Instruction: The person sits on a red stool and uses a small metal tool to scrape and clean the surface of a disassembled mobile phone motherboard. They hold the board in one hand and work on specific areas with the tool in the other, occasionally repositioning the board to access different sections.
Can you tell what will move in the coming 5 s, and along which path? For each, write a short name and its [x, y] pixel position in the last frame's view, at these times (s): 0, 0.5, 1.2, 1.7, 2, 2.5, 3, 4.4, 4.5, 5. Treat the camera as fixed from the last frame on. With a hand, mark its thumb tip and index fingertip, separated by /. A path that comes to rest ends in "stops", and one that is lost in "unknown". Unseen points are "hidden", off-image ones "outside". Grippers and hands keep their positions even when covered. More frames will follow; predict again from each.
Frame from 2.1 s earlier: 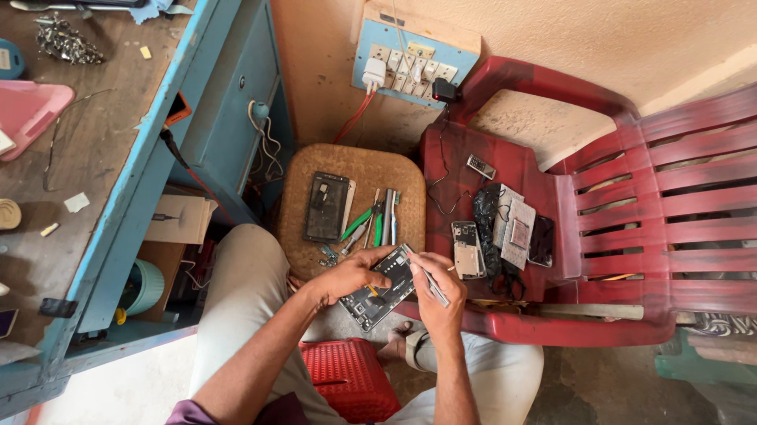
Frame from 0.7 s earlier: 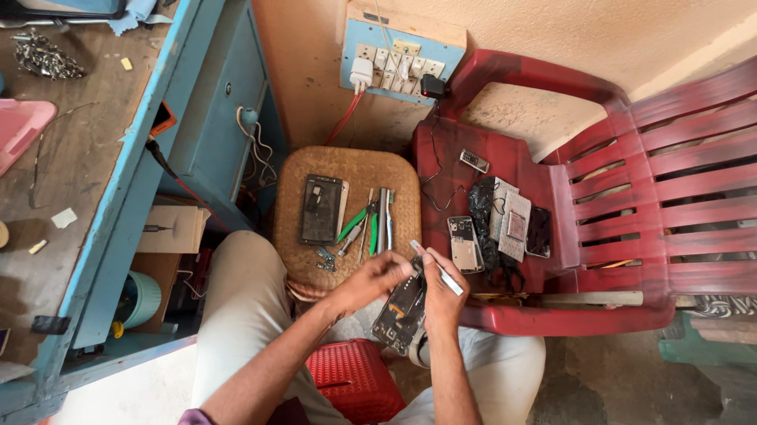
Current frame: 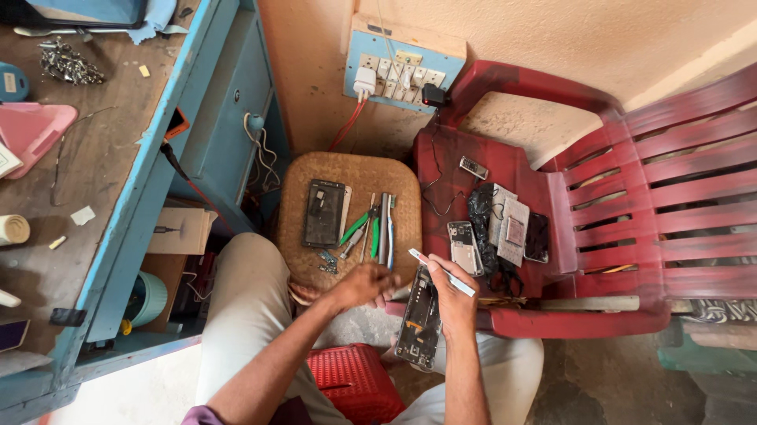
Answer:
disassembled phone with exposed board: [420, 318] [409, 306] [409, 328] [416, 328] [417, 328] [416, 329] [411, 295] [402, 289] stops
silver metal scraping tool: [441, 273] [448, 263] [467, 328] [447, 333] [451, 329] [448, 327] [439, 288] [424, 289] [431, 287] [422, 291]
left hand: [395, 277]/[396, 282] [412, 306]/[418, 301] [410, 302]/[416, 299] [408, 308]/[409, 295] [410, 310]/[410, 294] [410, 312]/[409, 295] [405, 280]/[403, 270] [398, 277]/[398, 264] [398, 279]/[396, 267] [397, 279]/[395, 258]
right hand: [432, 265]/[431, 256] [440, 253]/[433, 247] [463, 317]/[459, 305] [436, 314]/[438, 300] [441, 309]/[443, 296] [438, 308]/[442, 296] [429, 273]/[431, 261] [415, 272]/[416, 259] [419, 271]/[419, 258] [413, 276]/[414, 262]

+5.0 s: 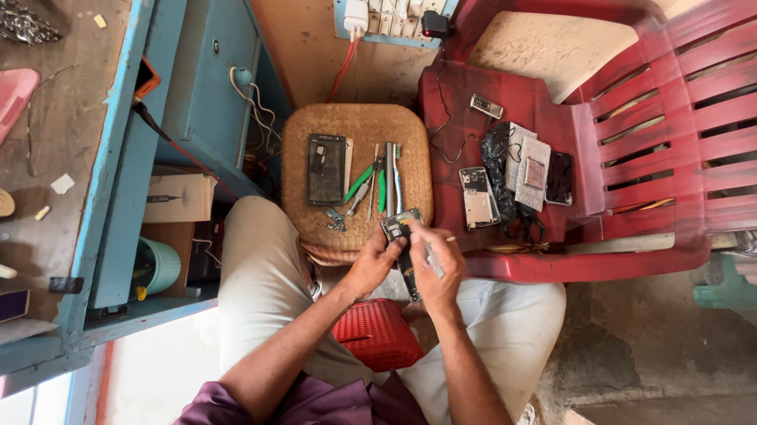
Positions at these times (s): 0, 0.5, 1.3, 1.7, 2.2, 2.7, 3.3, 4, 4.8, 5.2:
disassembled phone with exposed board: [407, 251] [407, 251] [408, 249] [410, 227] [409, 253] [406, 253] [405, 235] [406, 252] stops
silver metal scraping tool: [428, 251] [427, 252] [429, 252] [413, 255] [433, 249] [424, 254] [414, 256] [423, 254] stops

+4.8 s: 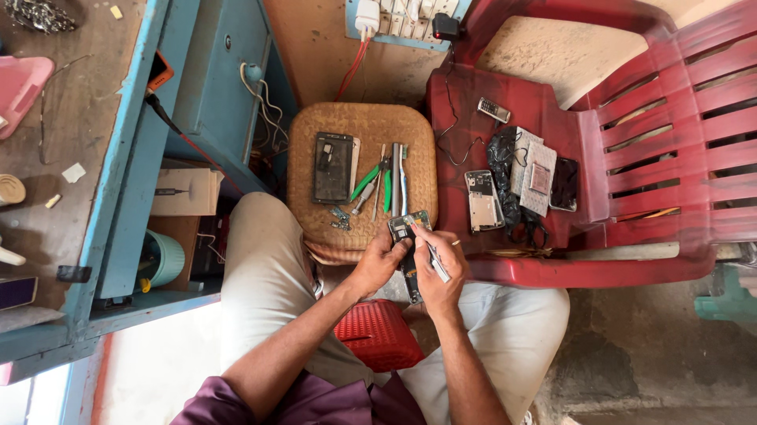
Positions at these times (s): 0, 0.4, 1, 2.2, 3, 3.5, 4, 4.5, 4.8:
disassembled phone with exposed board: [410, 253] [411, 253] [410, 252] [410, 254] [408, 249] [410, 242] [389, 274] stops
left hand: [408, 241]/[407, 228] [407, 242]/[407, 228] [407, 241]/[407, 227] [406, 242]/[407, 228] [406, 242]/[405, 221] [402, 245]/[406, 232] [396, 251]/[411, 227] stops

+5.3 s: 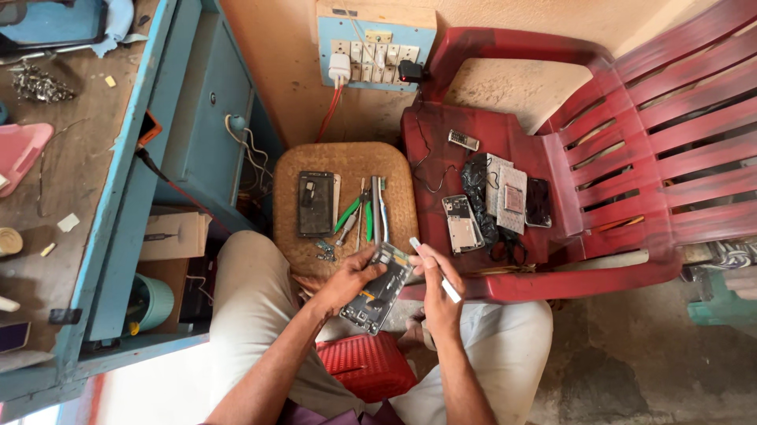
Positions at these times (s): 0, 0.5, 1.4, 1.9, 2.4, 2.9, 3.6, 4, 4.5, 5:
disassembled phone with exposed board: [377, 288] [388, 300] [384, 279] [386, 282] [389, 283] [392, 298] [405, 279] [406, 281] stops
silver metal scraping tool: [436, 272] [444, 275] [418, 279] [425, 283] [428, 288] [442, 283] [457, 284] [445, 285] stops
left hand: [385, 268]/[391, 253] [397, 278]/[406, 274] [384, 258]/[393, 256] [388, 264]/[393, 262] [389, 265]/[395, 265] [404, 285]/[407, 284] [397, 281]/[406, 263] [398, 283]/[403, 264] stops
right hand: [427, 261]/[421, 249] [433, 264]/[427, 252] [407, 274]/[403, 262] [411, 275]/[406, 265] [409, 276]/[408, 263] [423, 266]/[425, 255] [454, 263]/[457, 244] [434, 264]/[437, 251] [432, 264]/[434, 251] [426, 263]/[429, 249]

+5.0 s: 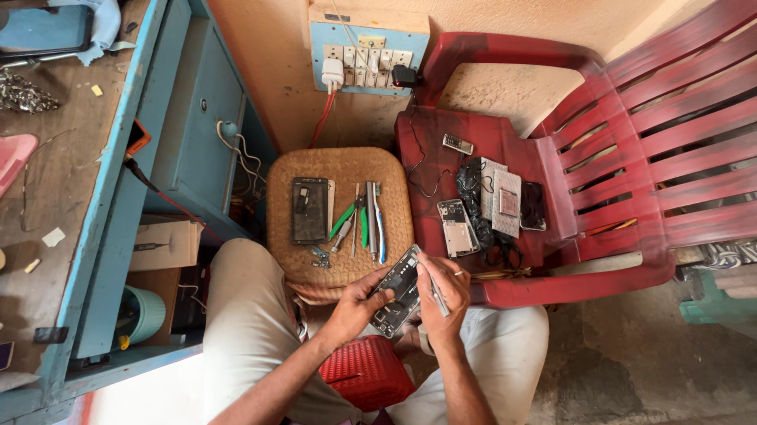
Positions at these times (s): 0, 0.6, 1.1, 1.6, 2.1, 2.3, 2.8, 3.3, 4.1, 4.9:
disassembled phone with exposed board: [399, 292] [388, 287] [387, 287] [384, 288] [385, 283] [389, 278] [395, 275] [395, 272] stops
silver metal scraping tool: [434, 288] [426, 289] [424, 292] [415, 299] [401, 308] [409, 300] [408, 302] [393, 305] [399, 300] [390, 305]
left hand: [392, 294]/[397, 271] [382, 290]/[391, 268] [378, 289]/[388, 270] [375, 286]/[384, 266] [375, 285]/[383, 267] [377, 292]/[387, 265] [372, 290]/[385, 272] [371, 290]/[385, 272] [372, 288]/[381, 283] [372, 288]/[382, 279]
right hand: [419, 268]/[422, 254] [410, 274]/[411, 258] [408, 277]/[408, 262] [397, 280]/[396, 268] [383, 290]/[382, 277] [396, 283]/[395, 271] [391, 281]/[392, 269] [383, 285]/[382, 271] [376, 288]/[373, 276] [372, 290]/[370, 278]

